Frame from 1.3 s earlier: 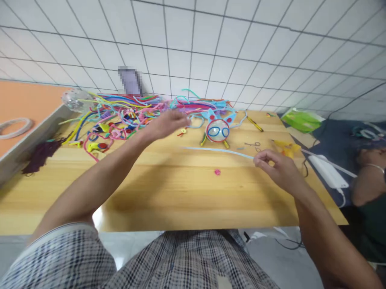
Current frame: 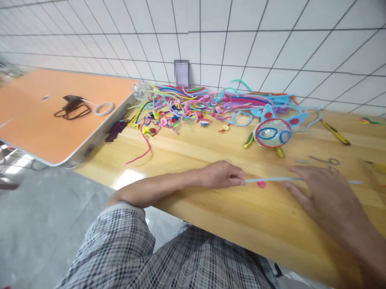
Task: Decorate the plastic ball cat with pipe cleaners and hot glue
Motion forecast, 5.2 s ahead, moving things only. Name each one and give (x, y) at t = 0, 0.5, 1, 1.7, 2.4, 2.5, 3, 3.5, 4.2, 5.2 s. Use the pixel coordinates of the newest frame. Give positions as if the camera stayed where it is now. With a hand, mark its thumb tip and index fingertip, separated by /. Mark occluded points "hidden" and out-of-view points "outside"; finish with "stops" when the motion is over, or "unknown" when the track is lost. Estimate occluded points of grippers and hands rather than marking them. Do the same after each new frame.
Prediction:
light blue pipe cleaner: (296, 178) (254, 180) (184, 76) hidden hidden hidden hidden hidden hidden hidden
long purple pipe cleaner: hidden hidden hidden hidden hidden hidden (240, 95) (294, 184) (303, 196) (352, 168)
left hand: (243, 184)/(237, 186) (245, 184)/(240, 186) (212, 112)/(204, 123) (196, 101)/(198, 92) stops
right hand: (287, 179)/(280, 172) (265, 177)/(258, 180) (283, 175)/(280, 174) (224, 104)/(219, 106) (206, 97)/(205, 98) (207, 96)/(206, 98) (277, 92)/(276, 97) outside (370, 216)/(369, 221) (272, 162)/(267, 167)

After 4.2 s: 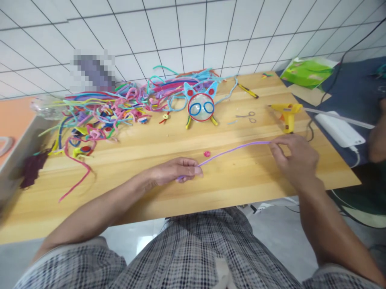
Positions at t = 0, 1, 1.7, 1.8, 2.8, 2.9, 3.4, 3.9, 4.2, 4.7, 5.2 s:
long purple pipe cleaner: (230, 149) (240, 114) (230, 133) (228, 133) (233, 140) (234, 141) (186, 139) (190, 144) (188, 143) (215, 168) (189, 149)
left hand: (203, 169)/(199, 178) (186, 150)/(181, 155) (190, 158)/(185, 161) (190, 158)/(186, 161) (186, 152)/(187, 155) (186, 150)/(187, 153) (185, 139)/(184, 142) (190, 144)/(185, 148) (189, 140)/(182, 146) (184, 135)/(181, 141) (190, 148)/(185, 151)
right hand: (271, 143)/(270, 147) (200, 133)/(201, 138) (191, 152)/(193, 156) (192, 153)/(195, 157) (193, 146)/(195, 152) (193, 145)/(195, 151) (193, 141)/(191, 146) (195, 142)/(194, 147) (193, 143)/(194, 146) (189, 142)/(192, 145) (194, 150)/(194, 153)

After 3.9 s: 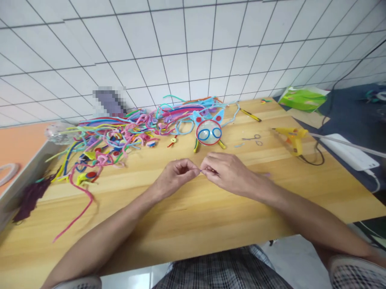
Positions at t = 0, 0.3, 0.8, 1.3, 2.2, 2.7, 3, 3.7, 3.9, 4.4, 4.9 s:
long purple pipe cleaner: (201, 171) (200, 170) (231, 201) (200, 176) (234, 201) (233, 200) (234, 201) (235, 203) (234, 205) (205, 169) hidden
curled lavender pipe cleaner: hidden hidden hidden hidden hidden hidden (227, 98) (239, 100) (240, 108) (264, 117) (246, 134)
left hand: (202, 172)/(195, 175) (202, 170)/(193, 173) (198, 165)/(192, 168) (202, 176)/(195, 178) (204, 172)/(200, 177) (205, 173)/(203, 180) (205, 173)/(203, 180) (205, 175)/(202, 178) (206, 177)/(201, 179) (163, 136)/(158, 144) (109, 116)/(105, 128)
right hand: (205, 168)/(205, 174) (203, 170)/(205, 174) (200, 169)/(204, 173) (204, 176)/(205, 181) (211, 105)/(214, 109) (209, 99)/(210, 104) (224, 96)/(227, 93) (237, 99)/(240, 94) (239, 109)/(240, 100) (260, 118)/(264, 109) (246, 133)/(249, 124)

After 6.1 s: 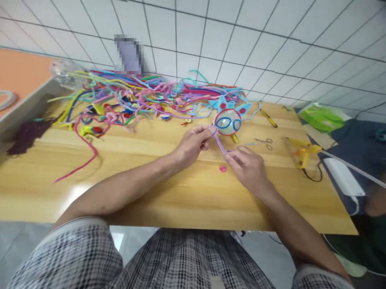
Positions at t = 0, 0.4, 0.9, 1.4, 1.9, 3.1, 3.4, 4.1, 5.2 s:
curled lavender pipe cleaner: (220, 144) (220, 144) (222, 147) (231, 146) (228, 151) (225, 155) (225, 159) (224, 155) (236, 155)
left hand: (221, 126)/(212, 134) (212, 123)/(207, 128) (227, 133)/(215, 134) (234, 146)/(224, 147) (236, 150)/(224, 149) (229, 157)/(221, 152) (229, 162)/(225, 155) (226, 148)/(220, 144) (230, 166)/(217, 168)
right hand: (226, 154)/(226, 162) (232, 156)/(233, 165) (228, 156)/(225, 154) (236, 148)/(231, 154) (225, 158)/(223, 162) (230, 157)/(224, 160) (230, 158)/(224, 160) (235, 160)/(228, 161) (251, 144)/(247, 145)

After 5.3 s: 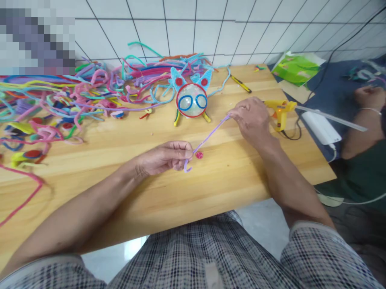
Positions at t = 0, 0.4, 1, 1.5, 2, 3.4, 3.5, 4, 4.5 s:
curled lavender pipe cleaner: (209, 137) (214, 144) (229, 161) (217, 130) (228, 164) (204, 161) (204, 162) (204, 163) (197, 162)
left hand: (196, 156)/(186, 160) (197, 178)/(188, 178) (211, 180)/(199, 179) (205, 162)/(201, 164) (203, 159)/(197, 151) (198, 145)/(189, 148) (197, 145)/(189, 149) (197, 146)/(187, 149) (187, 130)/(186, 139)
right hand: (227, 114)/(226, 116) (230, 113)/(228, 117) (227, 106)/(223, 112) (220, 134)/(211, 125) (209, 137)/(202, 143) (196, 140)/(199, 145) (196, 141)/(199, 145) (195, 139)/(199, 144) (191, 138)/(194, 143)

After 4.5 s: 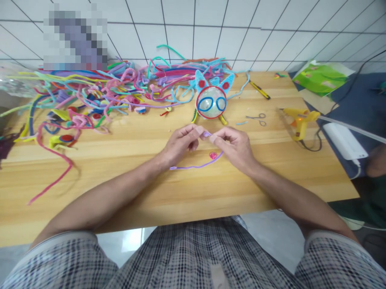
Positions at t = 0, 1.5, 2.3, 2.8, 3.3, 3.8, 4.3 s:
curled lavender pipe cleaner: (213, 161) (189, 166) (192, 165) (194, 166) (190, 168) (200, 166) (199, 165)
left hand: (208, 130)/(203, 138) (212, 132)/(203, 140) (213, 137)/(204, 140) (210, 143)/(202, 141) (211, 134)/(203, 143) (211, 140)/(202, 141) (208, 128)/(201, 139)
right hand: (210, 138)/(211, 143) (201, 143)/(206, 153) (203, 145)/(205, 152) (202, 149)/(206, 155) (198, 147)/(202, 153) (203, 145)/(208, 151) (200, 147)/(205, 155)

